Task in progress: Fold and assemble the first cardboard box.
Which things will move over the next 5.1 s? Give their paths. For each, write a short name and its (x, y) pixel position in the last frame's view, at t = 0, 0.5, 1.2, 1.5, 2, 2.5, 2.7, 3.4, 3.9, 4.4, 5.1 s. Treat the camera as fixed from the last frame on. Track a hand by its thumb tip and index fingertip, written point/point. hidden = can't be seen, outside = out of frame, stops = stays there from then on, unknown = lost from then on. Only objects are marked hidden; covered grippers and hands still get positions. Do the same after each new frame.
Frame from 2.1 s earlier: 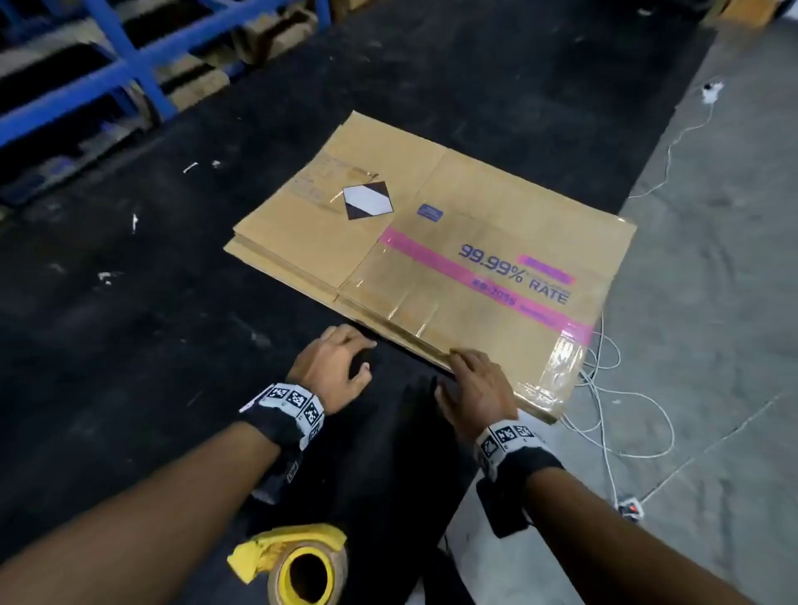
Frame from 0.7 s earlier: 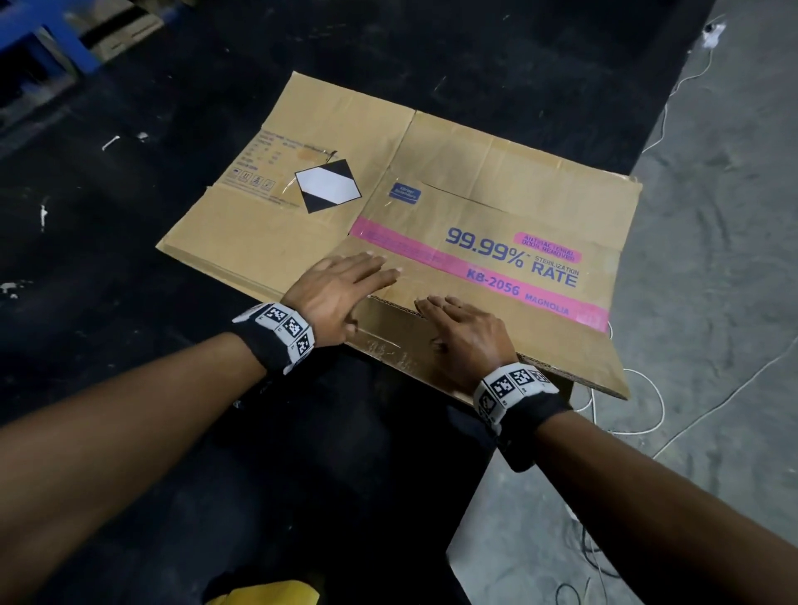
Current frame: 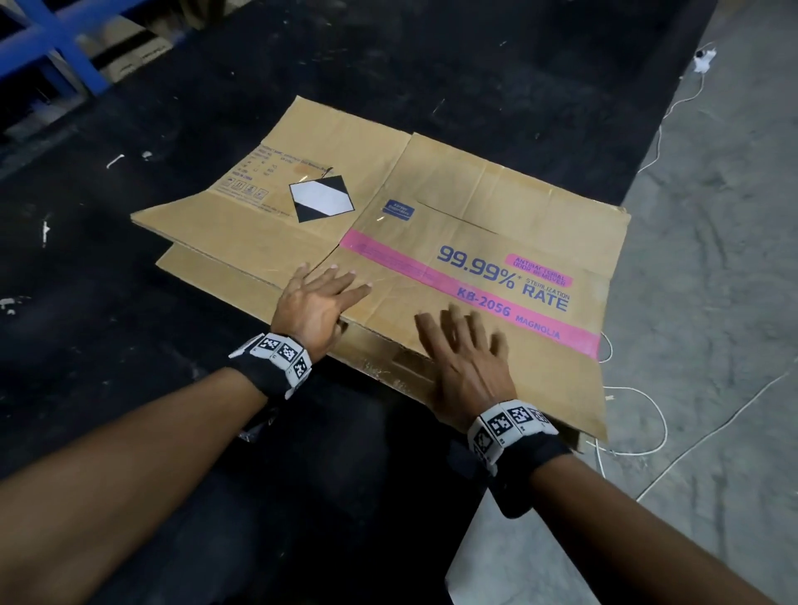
cardboard box with pink stripe: (399, 256) (196, 298) outside outside outside outside outside outside outside outside outside
left hand: (332, 326)/(367, 282) (185, 432)/(209, 333) outside outside outside outside outside outside outside outside outside
right hand: (435, 397)/(424, 315) (370, 396)/(326, 328) outside outside/(13, 600) (183, 551)/(133, 484) (161, 529)/(90, 481) (46, 566)/outside outside outside outside outside

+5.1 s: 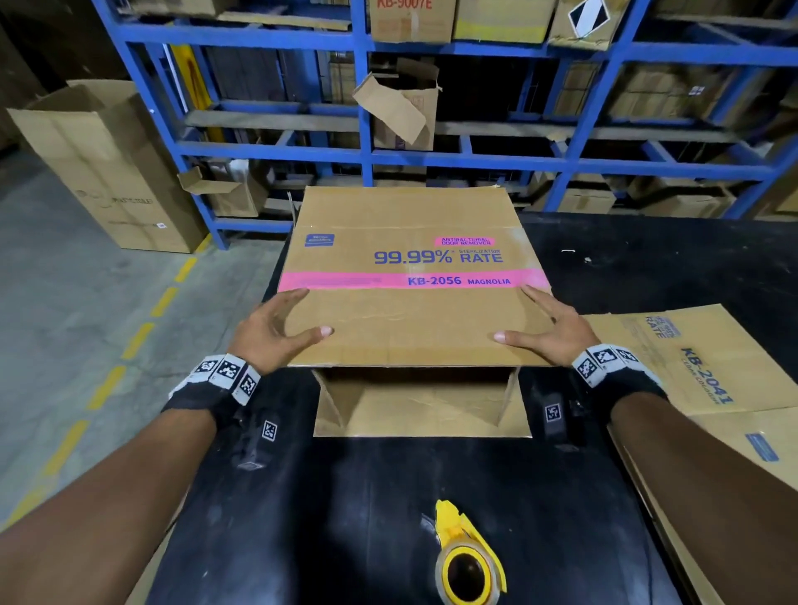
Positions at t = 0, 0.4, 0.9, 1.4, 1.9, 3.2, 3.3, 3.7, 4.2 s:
cardboard box with pink stripe: (411, 299) (408, 302) (410, 297) (409, 296) (404, 295) (423, 280) (417, 272) (388, 249) (394, 272)
left hand: (329, 329)/(308, 292) (317, 331)/(295, 292) (310, 334)/(302, 291) (305, 345)/(297, 296) (413, 361)/(412, 307) (404, 272)/(420, 242) (404, 222)/(419, 204) (405, 173)/(408, 142) (267, 211)/(222, 190)
right hand: (494, 338)/(520, 288) (495, 350)/(518, 301) (501, 344)/(523, 294) (492, 353)/(517, 298) (495, 339)/(523, 290) (460, 415)/(489, 387) (459, 397)/(489, 377) (489, 326)/(549, 345) (501, 235)/(549, 269)

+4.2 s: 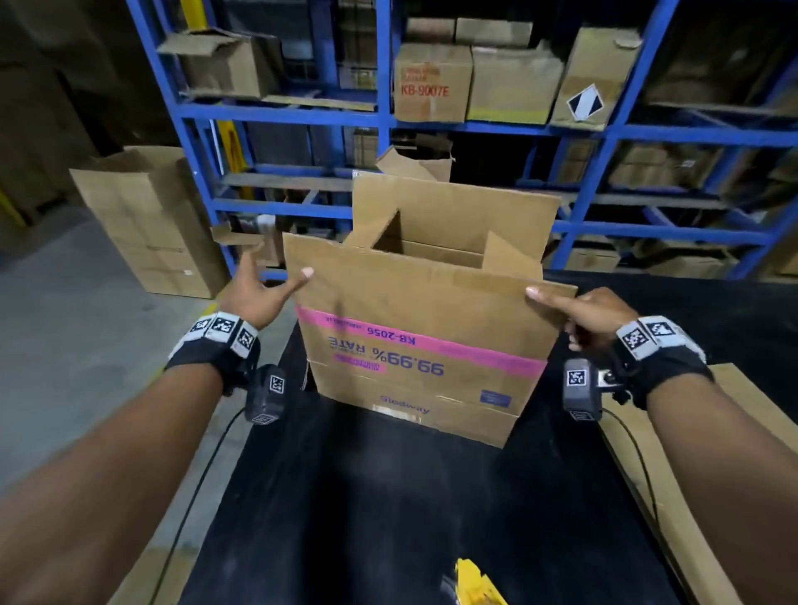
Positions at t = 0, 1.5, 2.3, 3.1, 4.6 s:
cardboard box with pink stripe: (424, 324) (415, 368) (414, 374) (419, 376) (381, 404)
left hand: (316, 269)/(274, 248) (312, 378)/(270, 327) (331, 384)/(300, 338) (331, 386)/(298, 342) (291, 390)/(252, 337)
right hand: (521, 295)/(565, 325) (522, 394)/(586, 348) (513, 387)/(544, 344) (512, 315)/(528, 270) (479, 389)/(509, 342)

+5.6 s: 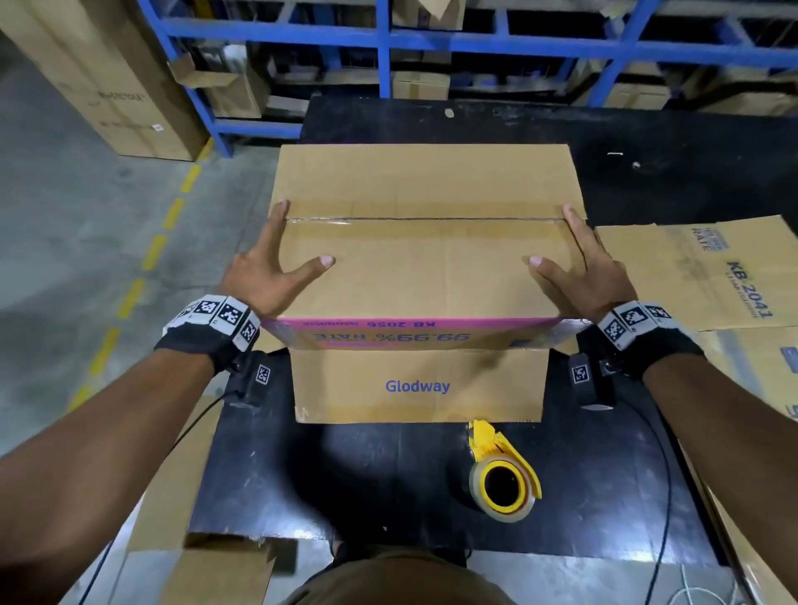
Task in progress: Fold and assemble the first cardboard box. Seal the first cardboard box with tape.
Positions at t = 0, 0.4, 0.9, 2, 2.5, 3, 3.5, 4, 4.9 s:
cardboard box with pink stripe: (424, 277) (422, 283) (421, 297) (416, 302) (416, 304) (418, 310) (413, 307) (418, 307) (404, 313)
yellow tape dispenser: (501, 474) (501, 474) (501, 474) (501, 474) (501, 474) (501, 474) (501, 474) (516, 509) (404, 235)
left hand: (330, 255)/(285, 199) (329, 262)/(284, 207) (334, 273)/(291, 221) (342, 287)/(304, 234) (364, 291)/(355, 242) (395, 297)/(381, 254) (416, 303)/(407, 263) (417, 304)/(402, 264) (386, 303)/(366, 257)
right hand: (534, 255)/(571, 204) (532, 264)/(569, 213) (521, 271)/(554, 224) (504, 295)/(538, 246) (498, 289)/(519, 247) (482, 298)/(498, 257) (496, 304)/(516, 255) (516, 504)/(509, 469) (410, 262)/(417, 225)

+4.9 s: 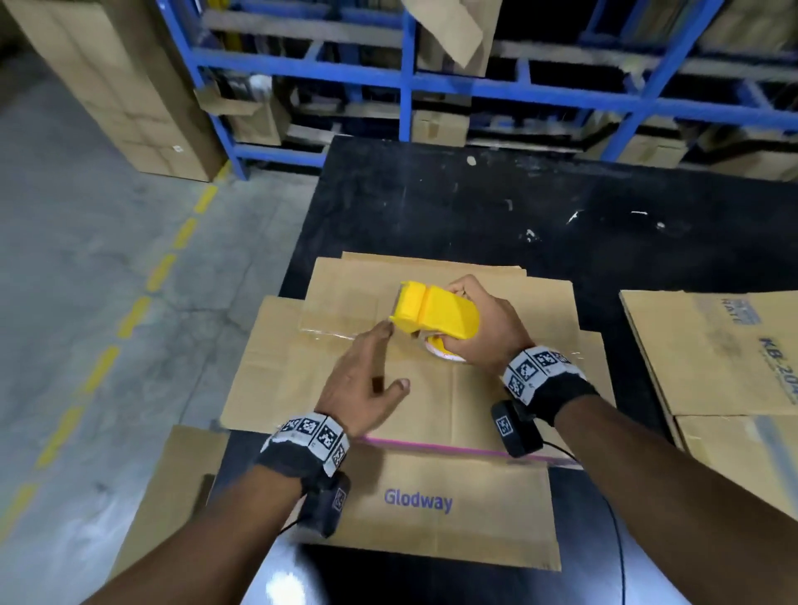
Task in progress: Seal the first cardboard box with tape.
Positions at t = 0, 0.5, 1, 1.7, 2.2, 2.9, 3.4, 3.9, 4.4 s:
cardboard box with pink stripe: (424, 387) (409, 374) (409, 374) (409, 374) (409, 374) (409, 374) (406, 371) (418, 371) (433, 373)
yellow tape dispenser: (435, 318) (378, 310) (364, 310) (334, 316) (343, 316) (343, 315) (342, 319) (428, 316) (531, 333)
left hand: (408, 379)/(387, 324) (309, 311)/(333, 308) (323, 323)/(325, 303) (259, 313)/(243, 303) (269, 323)/(256, 310) (280, 330)/(268, 316) (310, 336)/(304, 296) (325, 362)/(321, 297) (333, 363)/(328, 295)
right hand: (437, 341)/(446, 299) (377, 333)/(384, 288) (367, 336)/(360, 278) (341, 336)/(318, 287) (351, 336)/(323, 291) (351, 337)/(320, 291) (349, 334)/(320, 298) (433, 337)/(402, 293) (538, 357)/(507, 308)

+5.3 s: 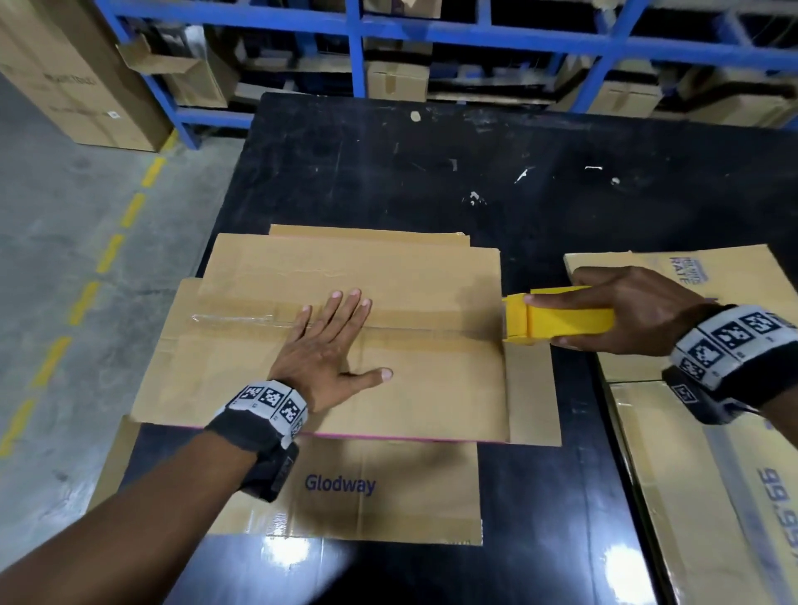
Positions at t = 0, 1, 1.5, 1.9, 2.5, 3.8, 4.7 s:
yellow tape dispenser: (557, 317) (581, 371) (557, 286) (504, 311) (503, 318) (501, 306) (500, 300)
left hand: (388, 369)/(365, 298) (495, 396)/(479, 326) (485, 350)/(471, 304) (461, 247)/(472, 252) (488, 263)/(507, 253) (491, 225)/(506, 202) (472, 245)/(494, 230)
right hand: (560, 342)/(525, 286) (580, 379)/(563, 359) (551, 305)/(576, 241) (478, 333)/(538, 286) (476, 346)/(531, 304) (476, 316)/(518, 280) (476, 307)/(517, 270)

